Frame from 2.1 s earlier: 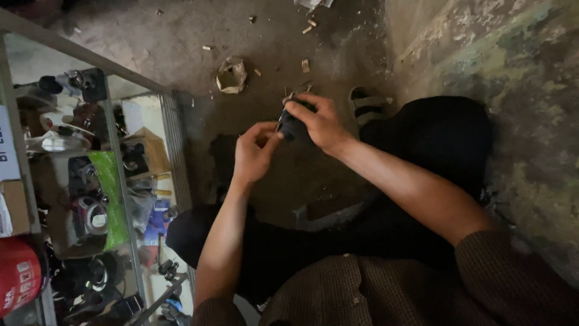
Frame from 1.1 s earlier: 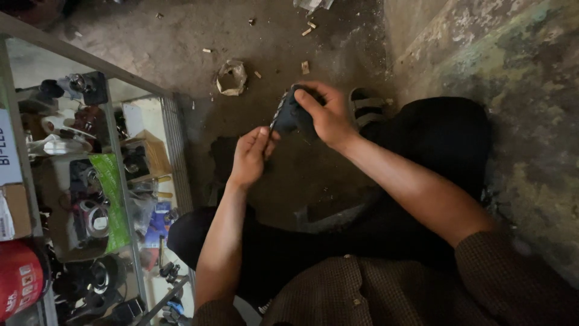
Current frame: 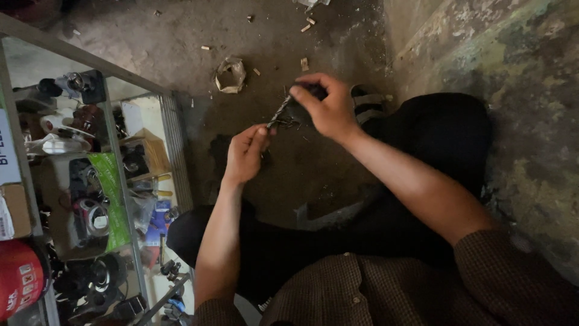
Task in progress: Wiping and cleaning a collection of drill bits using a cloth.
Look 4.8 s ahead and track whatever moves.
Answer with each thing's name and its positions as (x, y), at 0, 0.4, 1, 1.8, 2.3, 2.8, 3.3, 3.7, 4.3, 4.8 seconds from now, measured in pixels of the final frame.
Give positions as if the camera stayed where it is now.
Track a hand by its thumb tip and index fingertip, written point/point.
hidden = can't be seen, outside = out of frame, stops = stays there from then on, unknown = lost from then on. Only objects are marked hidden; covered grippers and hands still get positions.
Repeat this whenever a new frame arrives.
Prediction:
dark grey cloth: (303, 103) (302, 101) (282, 126) (285, 126) (293, 135) (293, 134) (260, 114) (264, 125) (279, 124) (290, 127)
steel twist drill bit: (280, 110) (273, 107) (271, 129) (286, 118) (296, 111) (297, 112) (299, 87) (289, 103) (278, 115) (292, 110)
left hand: (264, 129)/(273, 134) (263, 127)/(265, 127) (273, 139)/(268, 129) (286, 136)/(263, 105) (299, 138)/(287, 124) (295, 139)/(287, 120) (250, 111)/(252, 103) (261, 122)/(253, 110) (257, 125)/(264, 105) (280, 124)/(277, 105)
right hand: (295, 90)/(299, 83) (311, 74)/(306, 74) (279, 124)/(274, 117) (278, 126)/(275, 104) (289, 115)/(284, 116) (303, 96)/(294, 103) (316, 83)/(300, 85) (295, 111)/(283, 100) (291, 120)/(288, 110) (294, 116)/(289, 114)

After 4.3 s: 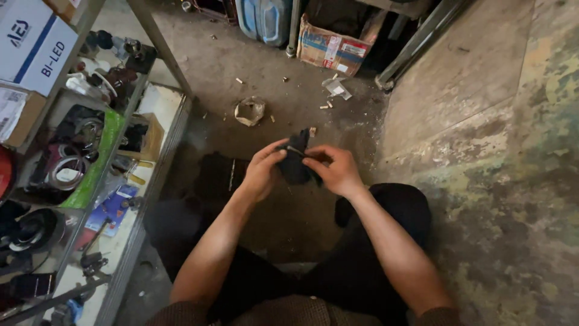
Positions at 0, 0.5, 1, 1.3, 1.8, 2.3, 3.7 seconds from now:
dark grey cloth: (296, 159) (302, 167) (298, 167) (289, 164) (283, 161) (275, 146) (272, 141)
steel twist drill bit: (299, 152) (310, 154) (311, 156) (306, 157) (305, 151) (323, 137) (286, 159)
left hand: (279, 151)/(290, 139) (295, 160)/(300, 145) (287, 151)/(290, 143) (277, 145)/(279, 141) (276, 149)/(285, 141) (249, 137)/(262, 128) (257, 132)/(268, 127)
right hand: (308, 161)/(308, 153) (310, 159)/(306, 156) (310, 164)/(305, 157) (307, 166)/(304, 155) (311, 158)/(308, 149) (332, 146)/(331, 138) (287, 165)/(288, 162)

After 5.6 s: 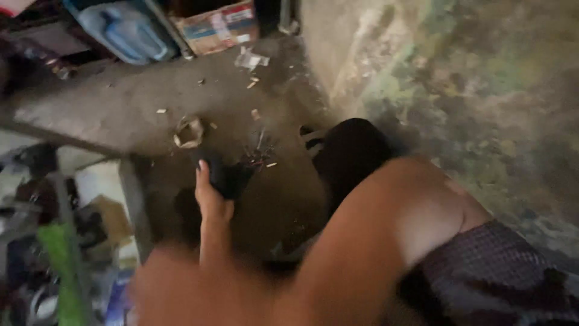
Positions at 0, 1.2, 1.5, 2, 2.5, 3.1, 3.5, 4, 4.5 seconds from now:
dark grey cloth: (223, 176) (241, 165) (240, 165) (241, 166) (240, 166) (241, 169) stops
left hand: (199, 160)/(212, 149) (241, 164)/(231, 153) (242, 165)/(233, 153) (243, 166)/(232, 155) (245, 167)/(231, 157) (244, 170)/(234, 159) stops

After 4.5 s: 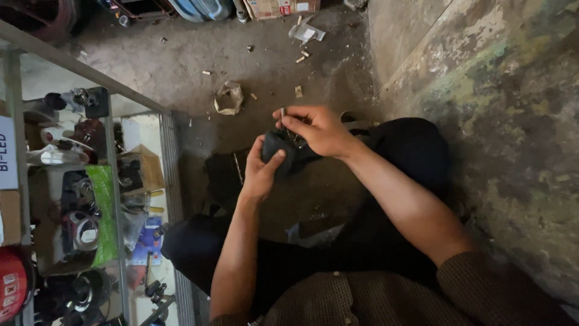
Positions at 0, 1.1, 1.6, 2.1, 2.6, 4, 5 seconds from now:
dark grey cloth: (280, 152) (280, 154) (279, 155) (278, 152) (277, 150) (263, 148) (250, 148)
steel twist drill bit: (282, 119) (288, 113) (284, 120) (283, 126) (275, 130) (279, 128) (253, 138)
left hand: (283, 152)/(276, 141) (281, 153)/(274, 144) (284, 153)/(275, 143) (284, 152)/(276, 140) (282, 151)/(275, 140) (252, 141)/(243, 128) (229, 139)/(229, 126)
right hand: (285, 121)/(277, 117) (291, 113)/(283, 106) (283, 123)/(282, 119) (286, 126)/(279, 119) (280, 134)/(278, 130) (304, 109)/(302, 107) (279, 143)/(279, 135)

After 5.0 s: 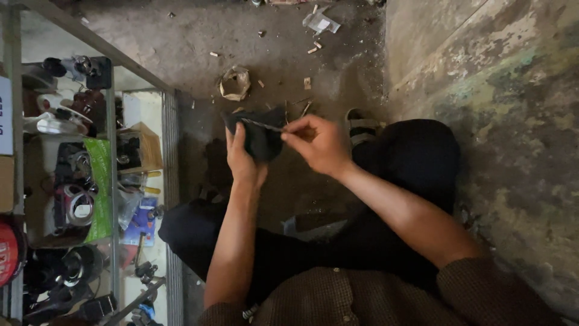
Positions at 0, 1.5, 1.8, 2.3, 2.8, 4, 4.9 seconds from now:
dark grey cloth: (259, 135) (278, 143) (279, 143) (275, 144) (277, 144) (287, 132) (276, 127)
steel twist drill bit: (264, 125) (275, 116) (273, 114) (271, 123) (271, 120) (271, 126) (265, 130)
left hand: (239, 125)/(239, 110) (271, 132)/(270, 124) (276, 134)/(272, 127) (272, 131)/(265, 133) (273, 132)/(264, 129) (273, 138)/(275, 135) (264, 133)/(268, 133)
right hand: (290, 133)/(291, 125) (289, 137)/(291, 130) (288, 137)/(291, 128) (286, 144)/(290, 130) (289, 141)/(287, 147) (285, 150)/(281, 161) (283, 150)/(283, 147)

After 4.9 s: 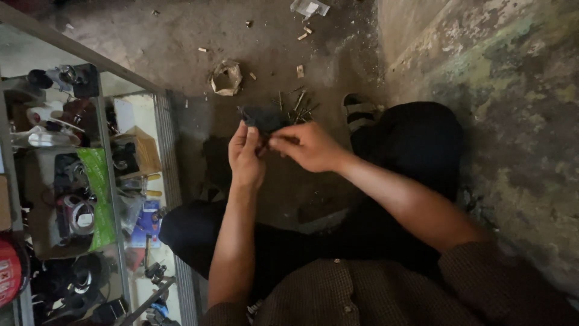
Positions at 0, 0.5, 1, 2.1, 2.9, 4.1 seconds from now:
dark grey cloth: (265, 120) (261, 120) (264, 120) (222, 115) (285, 150) (223, 171)
steel twist drill bit: (253, 125) (252, 128) (254, 130) (258, 112) (282, 123) (287, 112)
left hand: (253, 127)/(257, 127) (244, 126)/(247, 132) (244, 126)/(252, 129) (240, 127)/(237, 125) (282, 137)/(280, 129) (213, 162)/(213, 162)
right hand: (274, 144)/(273, 141) (272, 148)/(273, 141) (274, 144)/(268, 152) (274, 138)/(279, 130) (285, 118)/(288, 114) (293, 124)/(296, 123)

